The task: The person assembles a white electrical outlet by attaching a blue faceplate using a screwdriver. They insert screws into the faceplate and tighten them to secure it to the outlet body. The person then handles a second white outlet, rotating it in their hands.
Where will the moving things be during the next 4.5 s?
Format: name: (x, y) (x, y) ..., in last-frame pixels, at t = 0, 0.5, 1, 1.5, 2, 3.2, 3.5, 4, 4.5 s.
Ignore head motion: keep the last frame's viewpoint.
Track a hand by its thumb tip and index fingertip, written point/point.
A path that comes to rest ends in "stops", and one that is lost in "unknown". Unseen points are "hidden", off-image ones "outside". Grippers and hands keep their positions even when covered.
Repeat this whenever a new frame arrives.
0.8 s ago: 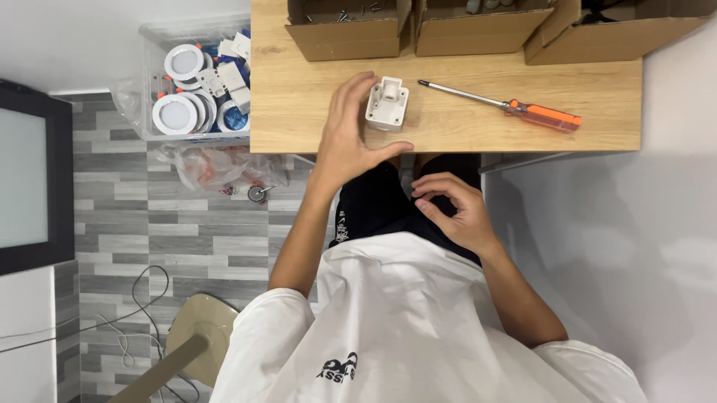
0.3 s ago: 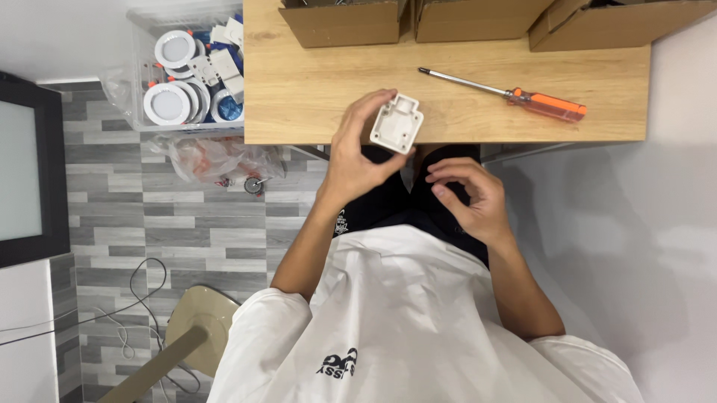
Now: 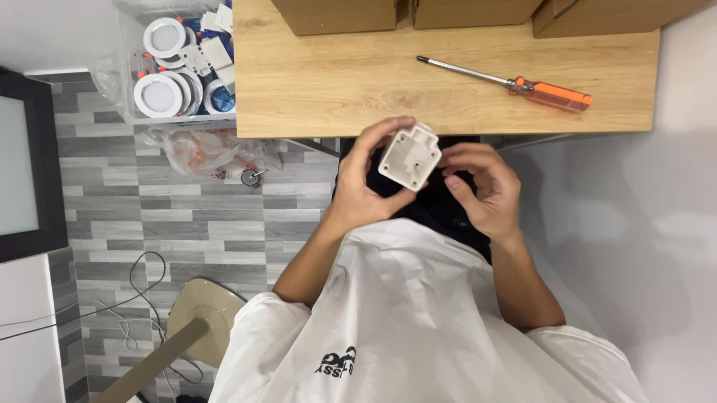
white plastic outlet housing: (410, 157) (431, 181) (432, 176) (424, 175) (425, 174) stops
left hand: (428, 185)/(399, 120) (450, 200)/(424, 157) (448, 189)/(427, 162) (437, 183)/(428, 166) (434, 181)/(427, 166) (433, 180)/(426, 165) (432, 180)/(426, 165) (433, 179)/(427, 163) (434, 175)/(430, 160)
right hand: (447, 176)/(450, 155) (457, 187)/(453, 139) (434, 176)/(425, 142) (426, 177)/(419, 145) (424, 179)/(421, 148) (424, 175)/(420, 147) stops

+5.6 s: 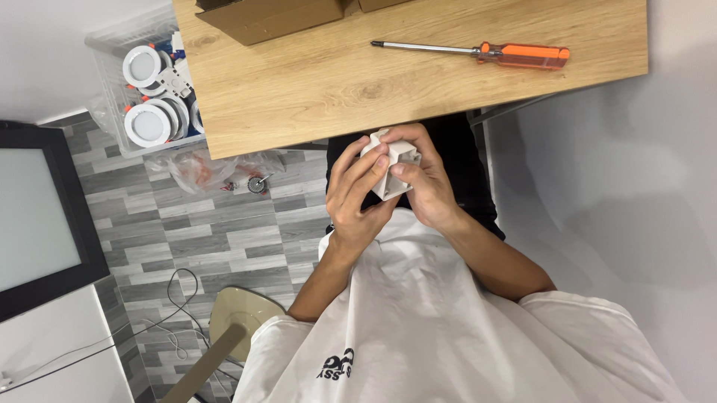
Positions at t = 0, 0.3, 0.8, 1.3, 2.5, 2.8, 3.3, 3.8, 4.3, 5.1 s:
right hand: (395, 166)/(387, 138) (395, 167)/(387, 139) (394, 172)/(385, 141) (390, 177)/(379, 140) (388, 178)/(382, 144) stops

